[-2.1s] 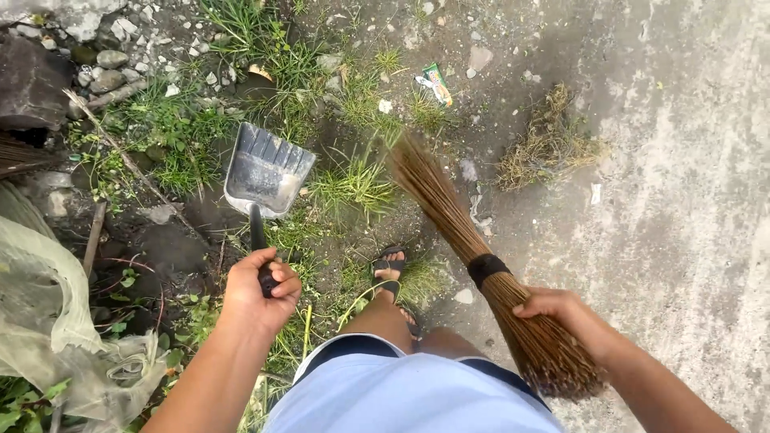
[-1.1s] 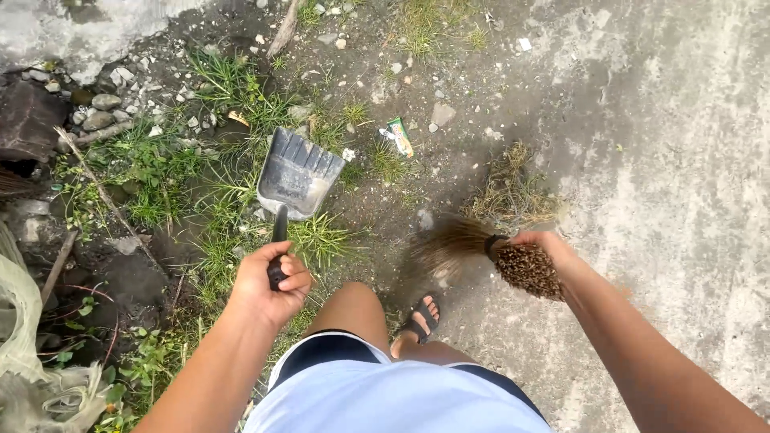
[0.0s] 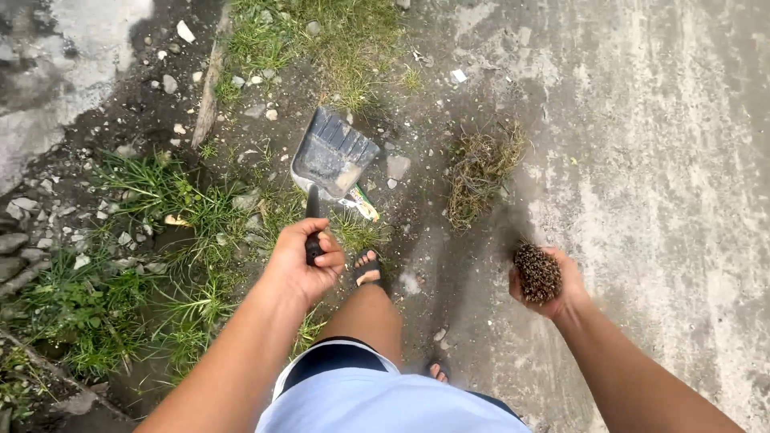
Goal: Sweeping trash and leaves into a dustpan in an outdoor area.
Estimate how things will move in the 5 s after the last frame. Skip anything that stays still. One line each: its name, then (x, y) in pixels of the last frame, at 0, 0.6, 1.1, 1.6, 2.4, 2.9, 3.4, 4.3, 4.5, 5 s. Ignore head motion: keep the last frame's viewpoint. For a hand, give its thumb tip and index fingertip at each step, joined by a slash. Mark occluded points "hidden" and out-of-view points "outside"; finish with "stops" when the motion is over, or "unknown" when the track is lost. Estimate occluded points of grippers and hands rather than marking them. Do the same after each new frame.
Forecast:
gray dustpan with black handle: (332, 156) (309, 81) (364, 93) (413, 27) outside outside outside (296, 55) (287, 22) (266, 34)
brown stick broom: (532, 262) (569, 206) (512, 82) (652, 107) (666, 5) outside outside outside (469, 8) (418, 87)
clump of dried grass: (481, 172) (375, 15) stops
left hand: (324, 221)/(318, 231) (301, 151)/(292, 162) (357, 150)/(352, 159) (409, 81)/(408, 90) outside outside (458, 17)/(465, 26) (360, 117)/(365, 126) (350, 93)/(356, 99) (319, 104)/(323, 113)
right hand: (540, 249)/(520, 254) (588, 216)/(567, 221) (542, 84)/(519, 95) (664, 97)/(643, 98) outside/(653, 17) outside outside (489, 15)/(488, 30) (517, 4)/(517, 29) (444, 86)/(443, 104)

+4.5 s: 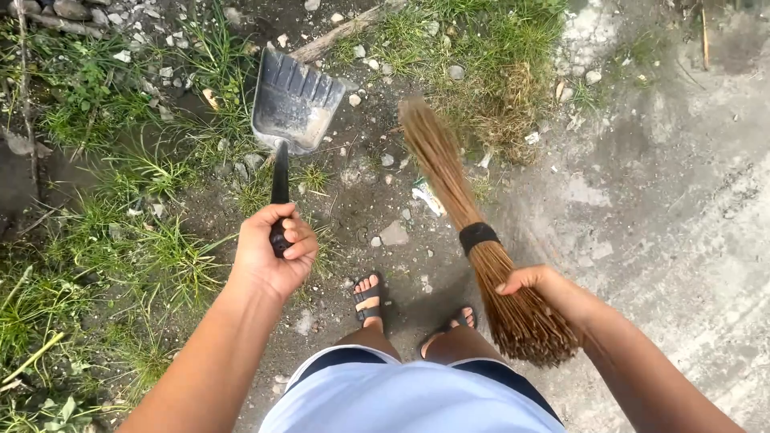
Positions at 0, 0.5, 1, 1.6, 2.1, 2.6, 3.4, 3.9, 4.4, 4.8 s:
gray dustpan with black handle: (294, 103) (261, 98) (229, 115) (236, 157) (243, 157) (242, 142) (457, 64) outside outside outside
brown stick broom: (478, 237) (389, 238) (338, 278) (348, 275) (351, 286) (428, 197) (622, 168) (683, 107) (684, 94) (726, 55)
clump of dried grass: (508, 108) (508, 108) (508, 108) (508, 108) (508, 108) (508, 108) (617, 58) (614, 44) hidden hidden
crumpled white paper scrap: (283, 211) (283, 211) (283, 211) (296, 181) (308, 155) (484, 33) (520, 12) stops
left hand: (289, 204)/(286, 214) (250, 189)/(246, 198) (230, 204)/(225, 218) (233, 240)/(230, 253) (238, 243)/(236, 255) (240, 228)/(238, 238) (427, 143)/(424, 153) (503, 87)/(501, 96) (530, 12)/(524, 17) outside
right hand: (505, 284)/(496, 295) (405, 261)/(394, 271) (353, 294)/(347, 310) (355, 304)/(364, 308) (381, 317)/(385, 316) (428, 238)/(430, 237) (633, 207)/(609, 210) (683, 123)/(669, 135) (726, 95)/(694, 115) (703, 79)/(693, 96)

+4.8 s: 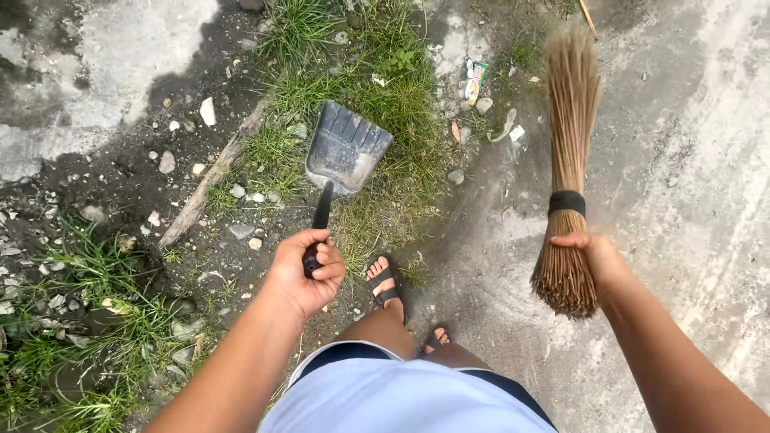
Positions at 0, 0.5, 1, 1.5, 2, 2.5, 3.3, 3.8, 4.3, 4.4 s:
gray dustpan with black handle: (345, 149) (331, 144) (338, 102) (422, 55) (474, 4) (513, 3) outside outside outside outside
brown stick broom: (567, 203) (501, 173) (520, 161) (611, 76) (599, 26) (674, 104) (624, 9) outside outside outside
green and white snack wrapper: (474, 81) (474, 81) (474, 81) (474, 81) (474, 81) (474, 81) (474, 81) (474, 81) outside outside
left hand: (325, 230)/(320, 242) (312, 219)/(306, 229) (339, 188)/(335, 201) (421, 142)/(419, 153) (466, 95)/(466, 106) (496, 82)/(493, 94) (475, 29)/(470, 37) outside outside outside
right hand: (551, 245)/(551, 251) (503, 187)/(498, 197) (544, 153)/(532, 172) (632, 107)/(616, 126) (603, 45)/(593, 59) (699, 103)/(685, 124) outside outside outside outside

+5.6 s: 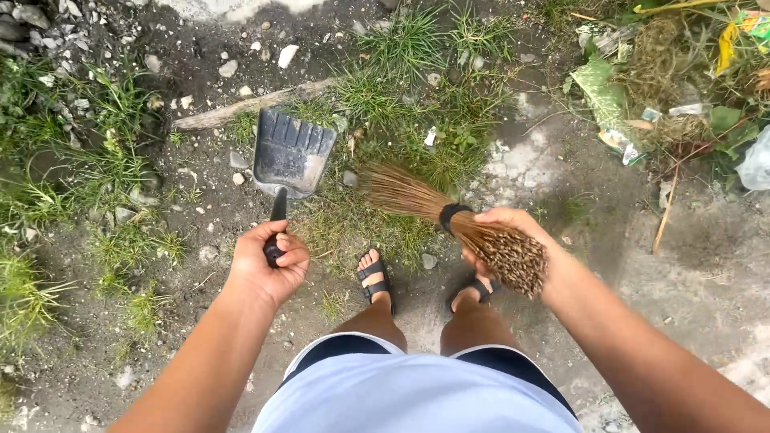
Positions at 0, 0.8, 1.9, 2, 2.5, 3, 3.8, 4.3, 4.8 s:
gray dustpan with black handle: (291, 154) (244, 154) (379, 85) (400, 72) (480, 36) (535, 11) outside outside outside
brown stick broom: (454, 218) (456, 186) (542, 110) (571, 104) outside (716, 123) (605, 22) outside outside
clump of dried grass: (662, 72) (662, 72) (662, 72) (662, 72) (707, 83) (730, 67) stops
left hand: (282, 222)/(278, 231) (233, 223)/(229, 233) (364, 159)/(361, 167) (385, 145)/(381, 155) (451, 120)/(449, 130) (495, 94)/(490, 104) (412, 38)/(407, 44) outside outside
right hand: (485, 216)/(469, 228) (449, 200)/(447, 210) (574, 118)/(551, 134) (597, 102)/(576, 119) outside (753, 116)/(727, 129) (654, 14)/(614, 41) outside outside

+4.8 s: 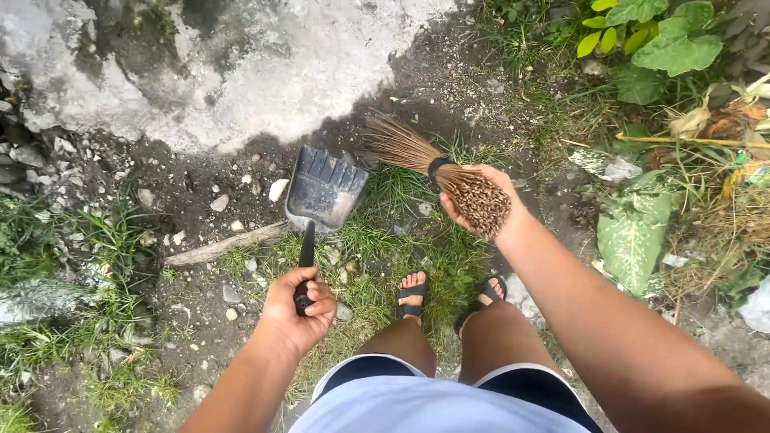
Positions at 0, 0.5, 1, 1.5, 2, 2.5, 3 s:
gray dustpan with black handle: (324, 190) (380, 158) (415, 106) (319, 80) (252, 55) outside (274, 3)
brown stick broom: (440, 171) (601, 188) (745, 165) (460, 24) (552, 68) (390, 13) (614, 68)
left hand: (314, 269)/(309, 278) (375, 235)/(371, 246) (400, 193)/(398, 203) (318, 136)/(315, 144) (245, 97)/(244, 104) (245, 50)/(243, 56) (270, 54)/(268, 62)
right hand: (472, 169)/(451, 179) (628, 208)/(601, 213) (756, 167)/(741, 167) (501, 3)/(454, 41) (569, 59)/(555, 77) (410, 11)/(394, 41) (632, 49)/(616, 49)

